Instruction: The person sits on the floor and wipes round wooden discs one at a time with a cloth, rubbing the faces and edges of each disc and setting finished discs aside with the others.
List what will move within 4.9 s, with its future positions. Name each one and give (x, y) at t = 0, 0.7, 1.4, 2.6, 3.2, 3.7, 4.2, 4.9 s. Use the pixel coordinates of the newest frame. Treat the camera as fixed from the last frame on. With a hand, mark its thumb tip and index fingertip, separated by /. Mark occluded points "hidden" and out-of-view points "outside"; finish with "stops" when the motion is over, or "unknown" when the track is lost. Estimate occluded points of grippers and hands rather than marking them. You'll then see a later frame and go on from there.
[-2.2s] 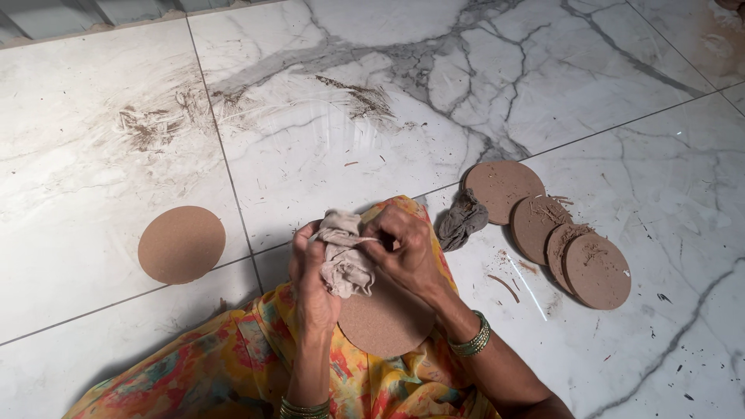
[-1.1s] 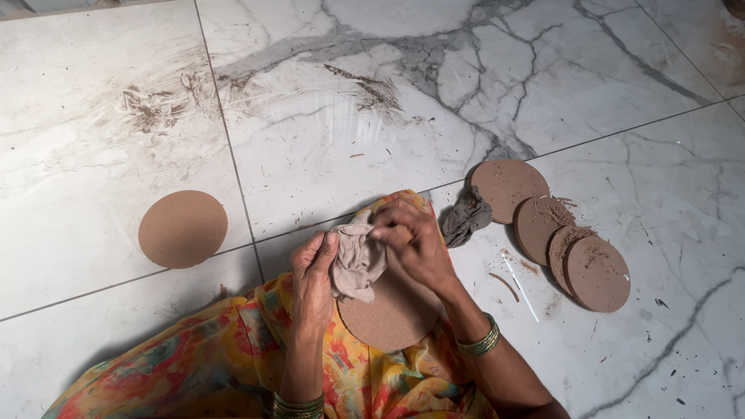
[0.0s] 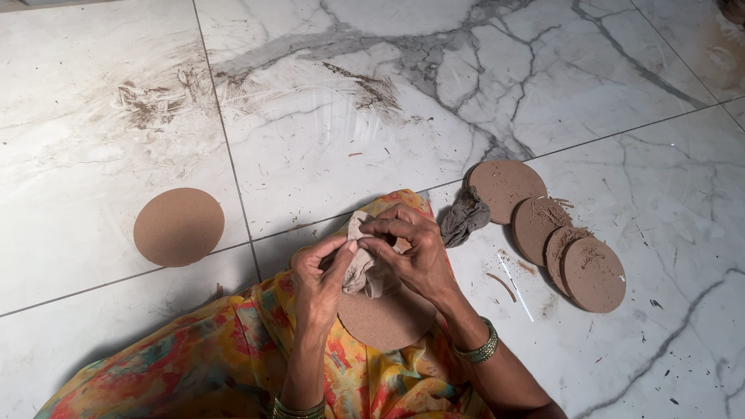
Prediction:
light beige cloth: (362, 258) (352, 256) (356, 259) (360, 208) (365, 236) (334, 243) (333, 233) (359, 193)
left hand: (353, 246)/(357, 238) (331, 252)/(335, 257) (320, 254)/(321, 265) (218, 244)/(223, 248) (293, 265)/(299, 257) (299, 244)/(318, 234) (247, 243)/(277, 227) (286, 252)/(299, 241)
right hand: (370, 245)/(368, 231) (366, 240)/(361, 230) (429, 180)/(421, 181) (456, 162)/(449, 170) (434, 199)/(386, 196) (370, 231)/(331, 225) (446, 184)/(449, 179) (365, 205)/(358, 190)

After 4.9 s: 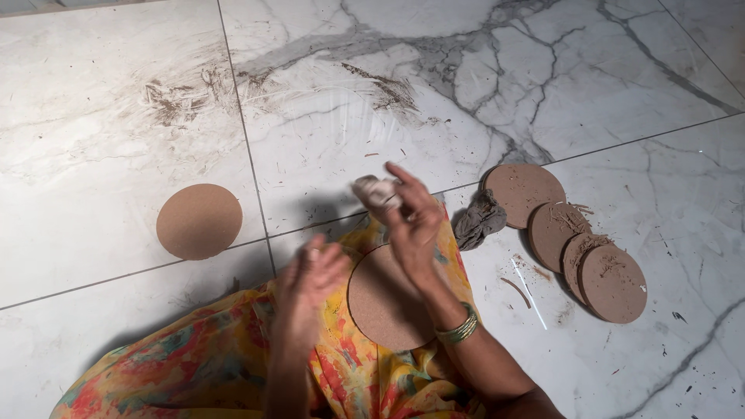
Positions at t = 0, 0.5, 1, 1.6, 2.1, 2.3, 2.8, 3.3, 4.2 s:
light beige cloth: (377, 194) (351, 245) (364, 249) (442, 259) (394, 215) (342, 231) (329, 222) (293, 245) (386, 201)
round brown wooden disc: (396, 298) (396, 298) (396, 298) (399, 301) (356, 271) (348, 267) (311, 257) (329, 258) (331, 259)
left hand: (304, 251)/(316, 240) (330, 254)/(331, 243) (342, 243)/(347, 235) (361, 285)/(350, 293) (315, 273)/(332, 259) (296, 272)/(317, 259) (264, 273)/(288, 254) (264, 282)/(298, 257) (312, 268)/(310, 258)
right hand: (384, 207)/(377, 192) (369, 233)/(365, 233) (372, 243)/(369, 229) (442, 264)/(445, 258) (390, 230)/(390, 209) (321, 298)/(317, 243) (302, 308)/(314, 235) (286, 329)/(286, 254) (381, 229)/(371, 206)

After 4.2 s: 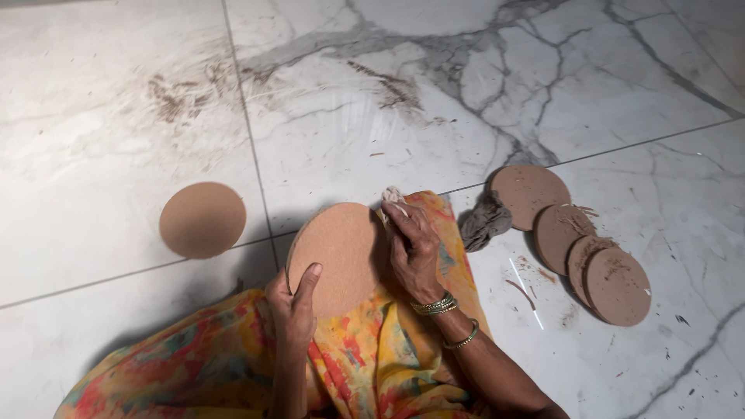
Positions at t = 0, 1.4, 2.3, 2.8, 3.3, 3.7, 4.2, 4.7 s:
light beige cloth: (393, 201) (408, 199) (417, 225) (370, 225) (375, 206) (414, 219) (401, 220) (414, 212)
round brown wooden disc: (338, 260) (367, 264) (363, 263) (340, 269) (336, 255) (339, 263) stops
left hand: (317, 267)/(316, 258) (362, 282)/(356, 265) (345, 278)/(342, 272) (326, 283)/(322, 272) (291, 271)/(295, 262) (295, 275)/(297, 264) stops
right hand: (388, 229)/(379, 207) (428, 180)/(410, 169) (425, 219)/(417, 212) (388, 233)/(373, 223) (389, 217)/(378, 196) (424, 206)/(409, 201) (402, 200)/(397, 207) (417, 202)/(409, 194)

